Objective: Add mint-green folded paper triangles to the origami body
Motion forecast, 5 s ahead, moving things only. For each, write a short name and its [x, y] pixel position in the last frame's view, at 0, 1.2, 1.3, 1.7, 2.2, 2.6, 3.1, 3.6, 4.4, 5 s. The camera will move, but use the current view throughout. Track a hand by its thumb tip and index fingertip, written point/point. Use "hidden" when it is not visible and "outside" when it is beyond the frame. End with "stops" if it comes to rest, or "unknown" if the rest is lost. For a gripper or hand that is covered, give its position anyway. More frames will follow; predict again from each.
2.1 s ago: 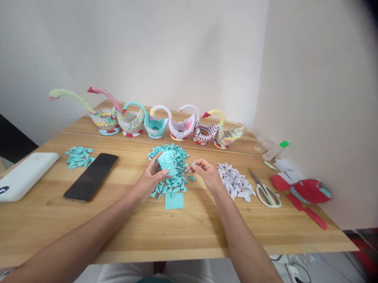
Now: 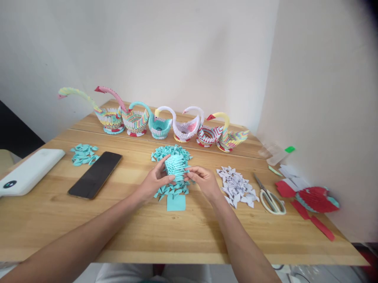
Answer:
mint-green folded paper triangle: [195, 181] [195, 181] [195, 181] [195, 181] [195, 181] [195, 181] [195, 181] [195, 181] [195, 181] [191, 173]
left hand: [176, 175]/[171, 153] [177, 179]/[172, 155] [177, 179]/[173, 156] [178, 179]/[173, 156] [178, 179]/[173, 157] [177, 176]/[170, 156] [177, 177]/[171, 156] [170, 168]/[169, 156] [166, 162]/[171, 161] [170, 165]/[172, 160]
right hand: [187, 172]/[185, 171] [189, 173]/[189, 173] [189, 173]/[189, 173] [188, 173]/[189, 175] [186, 174]/[189, 172] [187, 169]/[185, 166] [182, 173]/[185, 179] [191, 166]/[183, 166] [198, 175]/[194, 176] [193, 175]/[189, 173]

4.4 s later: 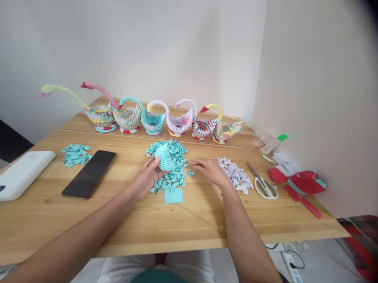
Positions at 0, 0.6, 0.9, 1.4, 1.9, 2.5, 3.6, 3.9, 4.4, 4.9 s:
mint-green folded paper triangle: [191, 173] [186, 166] [184, 164] [182, 165] [183, 164] [180, 164] [179, 165] [181, 159] [181, 163] [182, 164]
left hand: [161, 157]/[166, 155] [164, 160]/[167, 154] [168, 166]/[168, 153] [169, 167]/[164, 149] [170, 168]/[165, 149] [168, 165]/[163, 148] [168, 166]/[163, 147] [168, 166]/[163, 148] [168, 165]/[164, 149] [170, 168]/[167, 150]
right hand: [194, 168]/[190, 169] [189, 168]/[185, 167] [185, 165]/[186, 166] [184, 163]/[183, 162] [184, 163]/[185, 164] [184, 165]/[182, 165] [180, 168]/[176, 167] [184, 163]/[179, 158] [182, 163]/[181, 162] [182, 165]/[182, 163]

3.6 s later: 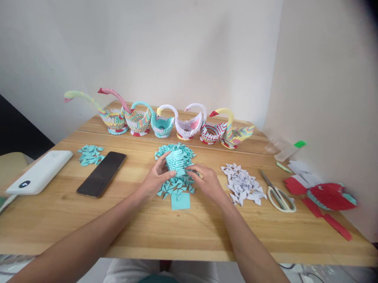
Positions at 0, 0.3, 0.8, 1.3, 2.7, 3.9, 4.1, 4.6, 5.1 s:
left hand: [177, 170]/[172, 151] [176, 170]/[172, 152] [176, 169]/[172, 153] [178, 172]/[175, 154] [180, 174]/[178, 157] [180, 176]/[174, 157] [178, 172]/[173, 155] [174, 167]/[171, 153] [171, 164]/[170, 153]
right hand: [188, 172]/[184, 171] [193, 168]/[187, 163] [191, 168]/[189, 167] [191, 170]/[190, 167] [190, 172]/[191, 171] [185, 173]/[188, 175] [188, 168]/[186, 169] [192, 166]/[188, 164] [206, 166]/[201, 164]

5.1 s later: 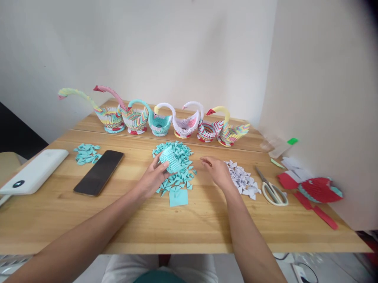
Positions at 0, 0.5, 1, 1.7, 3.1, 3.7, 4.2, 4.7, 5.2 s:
mint-green origami body: [170, 160] [171, 160] [173, 162] [177, 165] [178, 168] [176, 165] [176, 163] [177, 164] [175, 162]
mint-green folded paper triangle: [194, 171] [194, 169] [191, 166] [188, 167] [187, 170] [185, 166] hidden hidden hidden
left hand: [169, 161]/[168, 150] [172, 164]/[166, 150] [173, 164]/[169, 151] [178, 171]/[174, 152] [176, 170]/[175, 156] [177, 171]/[170, 154] [177, 171]/[170, 153] [178, 172]/[171, 152] [176, 167]/[170, 151]
right hand: [204, 163]/[199, 161] [198, 170]/[195, 171] [189, 167]/[188, 164] [191, 166]/[190, 165] [187, 169]/[187, 169] [186, 168]/[184, 168] [183, 169]/[184, 169] [183, 169]/[186, 171] [181, 170]/[181, 168]

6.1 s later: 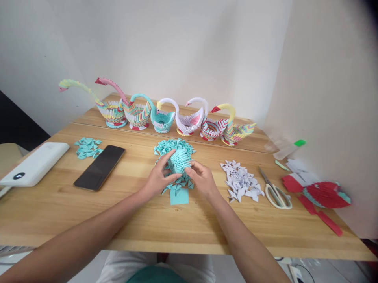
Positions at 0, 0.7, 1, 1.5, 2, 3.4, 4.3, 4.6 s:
mint-green origami body: [180, 161] [172, 155] [172, 155] [177, 158] [179, 160] [179, 161] [174, 156] [175, 157]
left hand: [181, 173]/[175, 150] [168, 156]/[169, 147] [167, 154]/[171, 150] [176, 164]/[173, 149] [178, 167]/[174, 149] [179, 169]/[175, 150] [171, 160]/[172, 153] [172, 161]/[173, 153]
right hand: [185, 168]/[182, 169] [199, 165]/[192, 165] [194, 167]/[190, 168] [199, 160]/[193, 158] [193, 164]/[193, 159] [195, 163]/[194, 160] [193, 161]/[191, 160] [191, 163]/[190, 161]

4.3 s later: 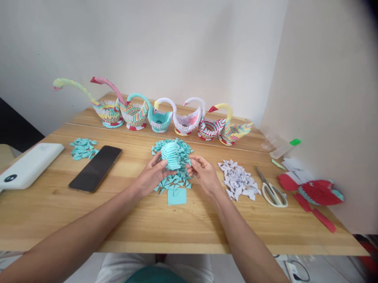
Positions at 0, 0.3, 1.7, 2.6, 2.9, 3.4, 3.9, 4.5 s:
mint-green origami body: [171, 156] [172, 157] [178, 162] stops
left hand: [168, 160]/[170, 153] [170, 161]/[170, 153] [177, 171]/[171, 151] stops

